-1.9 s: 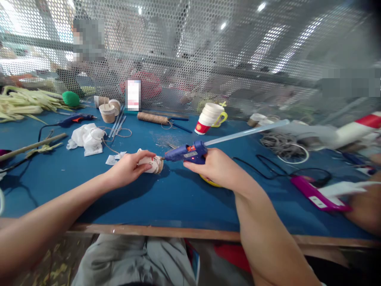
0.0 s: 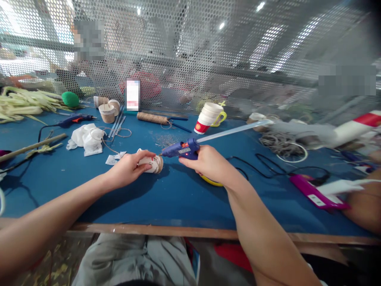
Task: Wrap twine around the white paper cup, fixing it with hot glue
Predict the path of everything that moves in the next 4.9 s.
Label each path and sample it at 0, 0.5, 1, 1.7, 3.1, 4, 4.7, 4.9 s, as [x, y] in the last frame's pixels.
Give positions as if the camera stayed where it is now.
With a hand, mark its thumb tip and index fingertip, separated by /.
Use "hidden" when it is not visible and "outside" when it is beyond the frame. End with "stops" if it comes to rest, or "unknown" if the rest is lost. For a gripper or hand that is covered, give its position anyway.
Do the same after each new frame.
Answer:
white paper cup: [151, 163] [152, 160] [155, 163] [159, 169] [160, 167] [153, 161] [150, 153] [150, 153]
blue hot glue gun: [184, 149] [195, 129] [194, 132] [190, 140] stops
strand of twine: [113, 150] [113, 150] [113, 150] [159, 146] [161, 150] stops
left hand: [150, 164]/[156, 157] [150, 162]/[156, 154] [154, 170]/[162, 160] [155, 172]/[163, 157] [154, 175]/[165, 164] [151, 160]/[156, 148] [150, 154]/[153, 143] [150, 154]/[153, 143]
right hand: [180, 158]/[190, 164] [192, 133]/[194, 141] [168, 139]/[171, 147] [169, 150]/[171, 147] [170, 152]/[166, 151] [170, 147]/[157, 153] [167, 150]/[167, 154] [162, 159]/[166, 159]

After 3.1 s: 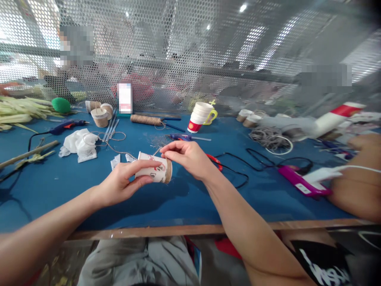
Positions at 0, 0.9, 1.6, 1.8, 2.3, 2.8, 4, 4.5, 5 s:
white paper cup: [155, 168] [148, 163] [145, 155] [144, 155] [141, 158] [144, 157] [152, 166] [150, 168] [149, 170]
strand of twine: [156, 152] [160, 149] [159, 150] [157, 152] [155, 155] [156, 154] [120, 154] [110, 152] [110, 152]
left hand: [150, 177]/[160, 165] [146, 162]/[150, 149] [145, 157]/[148, 145] [145, 156]/[148, 145] [140, 149]/[143, 139] [145, 160]/[149, 149] [150, 172]/[158, 159] [149, 173]/[156, 163] [148, 174]/[156, 165]
right hand: [164, 153]/[160, 152] [164, 148]/[152, 154] [161, 151]/[162, 155] [157, 161]/[160, 160] [157, 166]/[160, 166] [157, 160]/[160, 161] [159, 149]/[146, 156] [186, 135]/[184, 138] [184, 140]/[184, 139]

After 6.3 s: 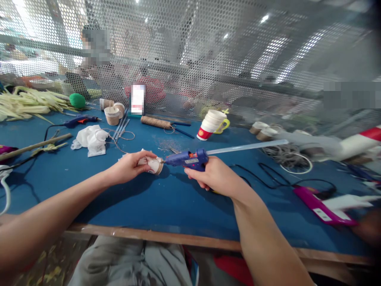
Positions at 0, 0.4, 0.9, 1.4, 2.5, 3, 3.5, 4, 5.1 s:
blue hot glue gun: [189, 160] [188, 160] [189, 161] [189, 160] [189, 160] [186, 155] [187, 154] [189, 161] [196, 135]
right hand: [185, 170]/[192, 177] [185, 171]/[192, 179] [185, 172]/[192, 179] [184, 171]/[193, 179] [185, 171]/[193, 179] [183, 167]/[190, 174] [183, 166]/[190, 174] [184, 172]/[193, 180] [193, 140]/[195, 146]

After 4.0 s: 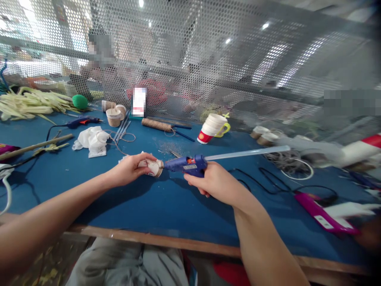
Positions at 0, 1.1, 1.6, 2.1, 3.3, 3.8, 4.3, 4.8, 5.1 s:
white paper cup: [152, 166] [153, 164] [155, 166] [156, 170] [160, 171] [161, 172] [160, 169] [155, 166] [155, 166]
blue hot glue gun: [189, 164] [197, 139] [196, 142] [194, 148] stops
strand of twine: [122, 152] [122, 152] [122, 152] [159, 155] [156, 154] [157, 156] [163, 156] [171, 156] [170, 158]
left hand: [151, 169]/[156, 161] [152, 169]/[159, 162] [153, 171]/[164, 164] [153, 180]/[166, 175] [158, 177]/[165, 166] [159, 178]/[167, 168] [157, 177]/[165, 166] [156, 166]/[159, 155] [156, 166]/[159, 155]
right hand: [184, 175]/[192, 183] [193, 143]/[195, 149] [179, 142]/[180, 150] [162, 163]/[162, 163] [174, 154]/[174, 150] [171, 157]/[171, 154] [172, 156]/[168, 157] [174, 148]/[163, 160] [172, 148]/[162, 162]

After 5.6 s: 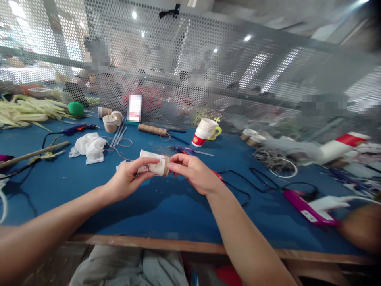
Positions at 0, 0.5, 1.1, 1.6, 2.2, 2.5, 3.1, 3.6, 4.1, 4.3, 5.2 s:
white paper cup: [155, 164] [148, 167] [149, 166] [155, 170] [151, 167] [150, 166] [150, 166] [148, 167] [149, 168] stops
strand of twine: [167, 161] [160, 165] [160, 165] [159, 161] [164, 160] [160, 163] [158, 163] [155, 163] [118, 157] stops
left hand: [153, 174]/[157, 162] [152, 166]/[154, 156] [152, 170]/[157, 160] [154, 179]/[163, 167] [152, 172]/[157, 160] [152, 172]/[156, 161] [153, 175]/[158, 160] [150, 168]/[154, 162] [149, 169]/[153, 164] stops
right hand: [167, 163]/[168, 166] [160, 177]/[162, 175] [158, 171]/[164, 172] [168, 154]/[158, 162] [165, 157]/[167, 164] [158, 165]/[166, 163] [156, 163]/[161, 156] [156, 162]/[160, 159] [195, 138]/[199, 144] [189, 142]/[192, 146] [186, 146]/[188, 148]

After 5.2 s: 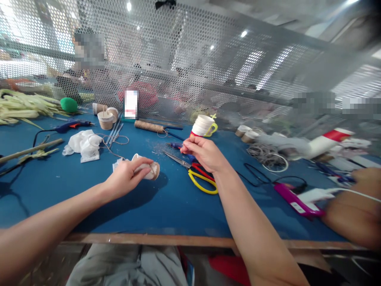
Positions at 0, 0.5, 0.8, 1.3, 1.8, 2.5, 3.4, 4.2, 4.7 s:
blue hot glue gun: [181, 149] [185, 149] [186, 138] [181, 158] [181, 162] [180, 166] [179, 168] [182, 165] [182, 163]
right hand: [183, 142]/[185, 144] [182, 147]/[184, 147] [185, 149]/[186, 145] [176, 170]/[180, 175] [176, 174]/[183, 180] [177, 176]/[187, 185] [177, 177]/[183, 185] [178, 174]/[188, 183] [177, 173]/[187, 182]

